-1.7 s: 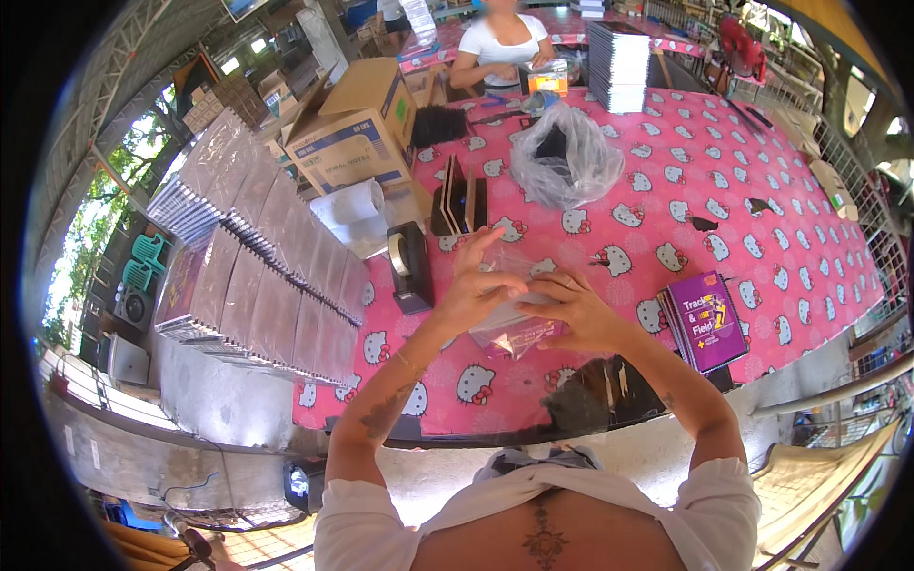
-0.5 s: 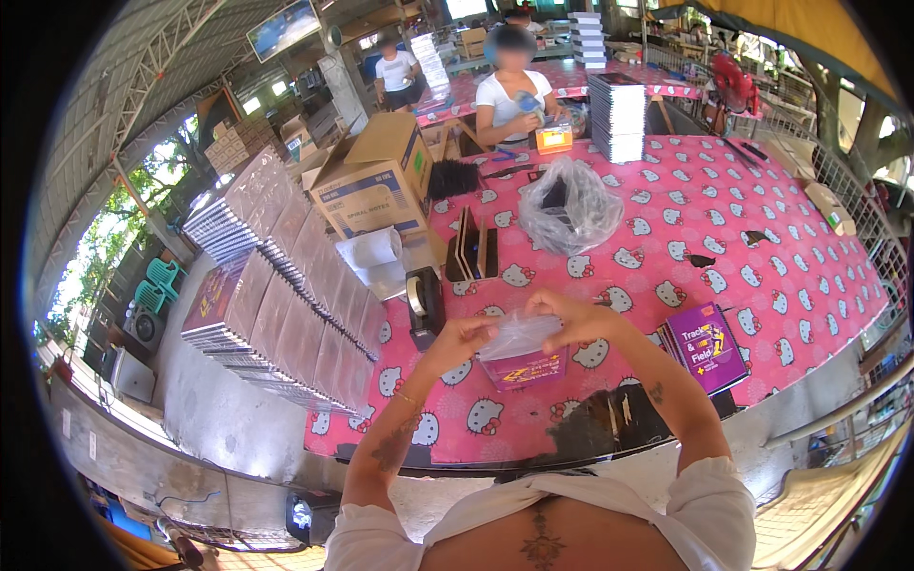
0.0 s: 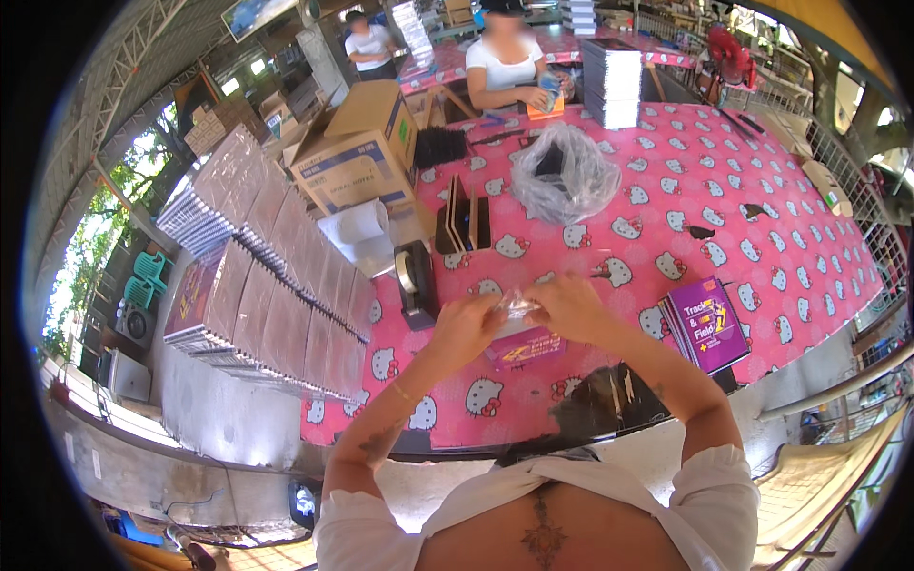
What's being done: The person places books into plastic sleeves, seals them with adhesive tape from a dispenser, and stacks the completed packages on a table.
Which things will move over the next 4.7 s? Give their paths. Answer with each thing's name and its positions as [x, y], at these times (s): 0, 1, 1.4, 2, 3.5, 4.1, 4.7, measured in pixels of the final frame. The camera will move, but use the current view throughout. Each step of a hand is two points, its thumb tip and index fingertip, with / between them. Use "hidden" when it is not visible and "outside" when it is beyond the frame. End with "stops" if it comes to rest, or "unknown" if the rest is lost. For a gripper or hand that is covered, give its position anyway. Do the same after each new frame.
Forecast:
plastic-wrapped bundle of purple notebooks: [523, 337] [519, 328] [520, 327] [197, 284] stops
stack of purple spiral notebooks: [706, 325] [706, 325] [706, 325] [706, 325] [702, 330] [777, 366] [716, 352]
left hand: [502, 327]/[499, 302] [412, 307]/[413, 306] [441, 286]/[436, 284] [484, 320]/[495, 297] [696, 340]/[684, 340] [740, 376]/[761, 337] [700, 368]/[696, 322]
right hand: [538, 323]/[532, 303] [534, 296]/[536, 284] [534, 298]/[535, 277] [595, 289]/[588, 262] [717, 316]/[710, 323] [834, 342]/[795, 305] [718, 378]/[747, 347]

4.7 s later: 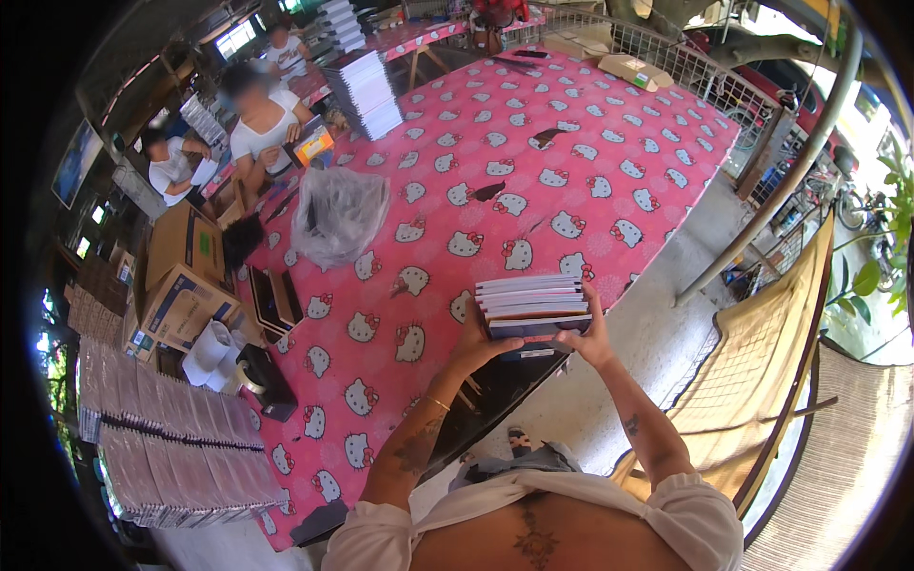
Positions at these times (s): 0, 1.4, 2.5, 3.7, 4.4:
stack of purple spiral notebooks: [531, 311] [405, 383] [369, 380] [368, 381] [371, 371]
clear plastic wrapping sheet: hidden hidden [387, 430] [366, 360] [364, 371]
left hand: [525, 335]/[497, 293] [380, 382]/[381, 379] [355, 459]/[355, 456] [337, 310]/[335, 304] [363, 384]/[362, 369]
right hand: [552, 332]/[576, 282] [448, 363]/[445, 358] [433, 423]/[430, 416] [369, 442]/[355, 413] [377, 426]/[362, 402]

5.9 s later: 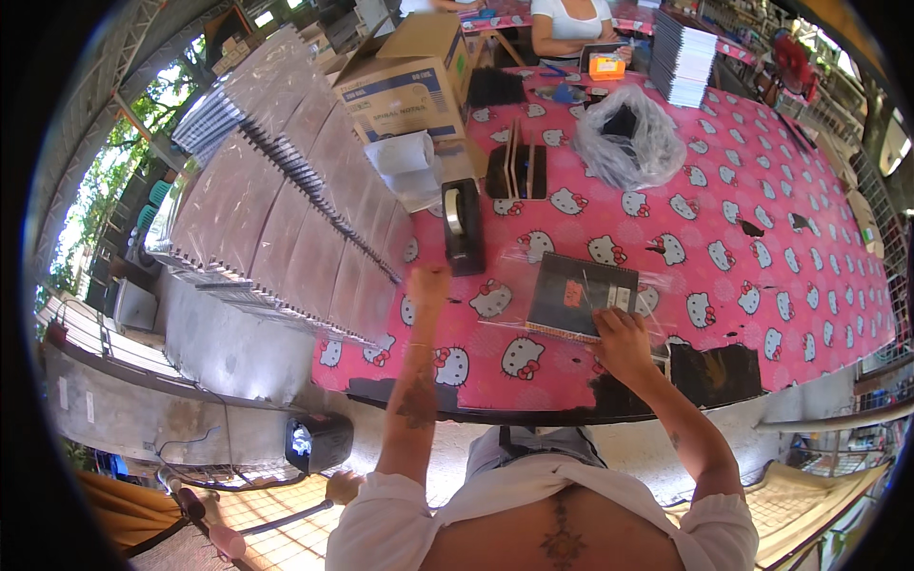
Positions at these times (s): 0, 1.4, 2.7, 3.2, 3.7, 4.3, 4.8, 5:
clear plastic wrapping sheet: [580, 295] [569, 260] [595, 261] [587, 262] [586, 255] [586, 261] [590, 277] [580, 270]
left hand: [456, 263]/[453, 267] [504, 281]/[508, 277] [531, 256]/[534, 236] [572, 254]/[576, 247] [585, 260]/[591, 252] [562, 251]/[559, 206] [558, 298]/[560, 273] [558, 284]/[551, 256]
right hand: [598, 350]/[604, 314] [659, 242]/[640, 224] [548, 288]/[551, 265] [611, 321]/[610, 303] [613, 323]/[595, 288] [583, 241]/[562, 217] [604, 294]/[601, 271] [594, 278]/[597, 254]

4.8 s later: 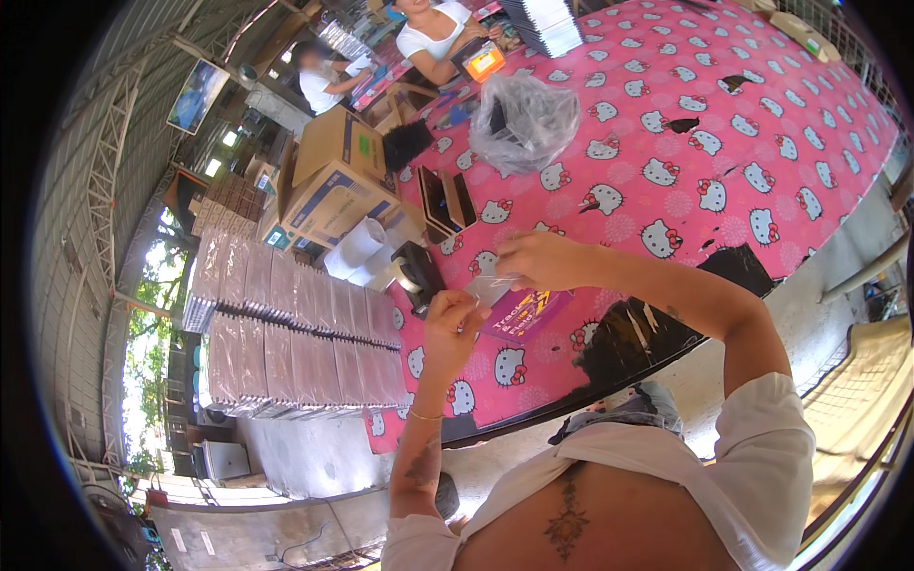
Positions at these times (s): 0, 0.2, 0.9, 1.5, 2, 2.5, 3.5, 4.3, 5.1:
stack of purple spiral notebooks: [523, 303] [520, 303] [520, 295] [510, 301] [498, 303] [522, 291] [479, 320] [491, 317] [516, 298]
clear plastic wrapping sheet: [500, 285] [494, 282] [507, 275] [498, 283] [495, 283] [515, 258] [473, 304] [481, 294] [510, 277]
left hand: [485, 317]/[475, 296] [484, 304]/[469, 283] [429, 303]/[432, 304] [475, 276]/[477, 274] [512, 285]/[476, 254] [488, 340]/[461, 318] [418, 320]/[417, 318] [445, 304]/[447, 295] [505, 317]/[483, 270]
right hand: [517, 293]/[504, 276] [506, 283]/[498, 262] [512, 261]/[509, 249] [500, 270]/[492, 253] [510, 310]/[487, 296] [550, 285]/[543, 258] [451, 326]/[442, 305] [535, 299]/[533, 249] [498, 253]/[498, 240]

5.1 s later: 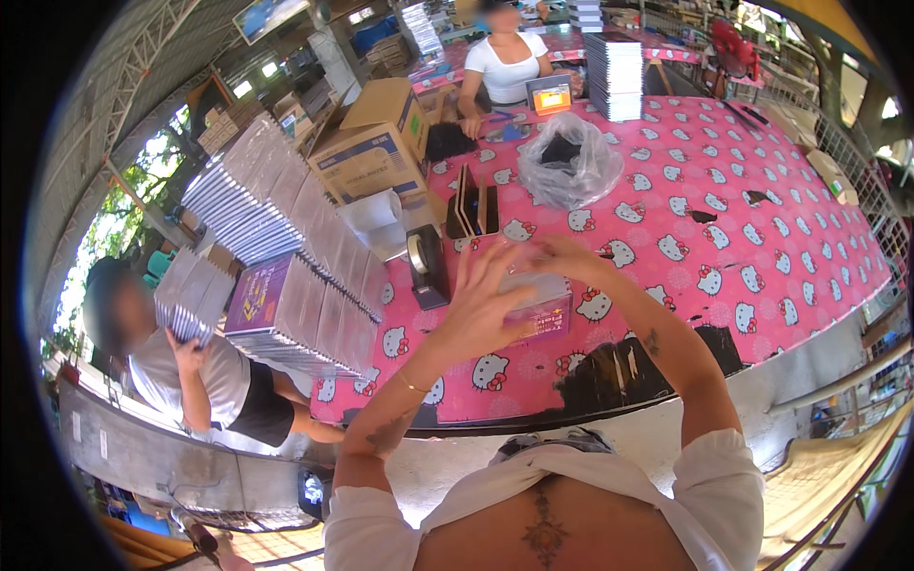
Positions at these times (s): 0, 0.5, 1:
clear plastic wrapping sheet: [533, 284] [515, 292] [516, 292]
left hand: [525, 314]/[523, 264] [498, 300]/[503, 280] [506, 299]/[501, 270]
right hand: [525, 261]/[523, 252] [532, 292]/[512, 261] [536, 290]/[531, 269]

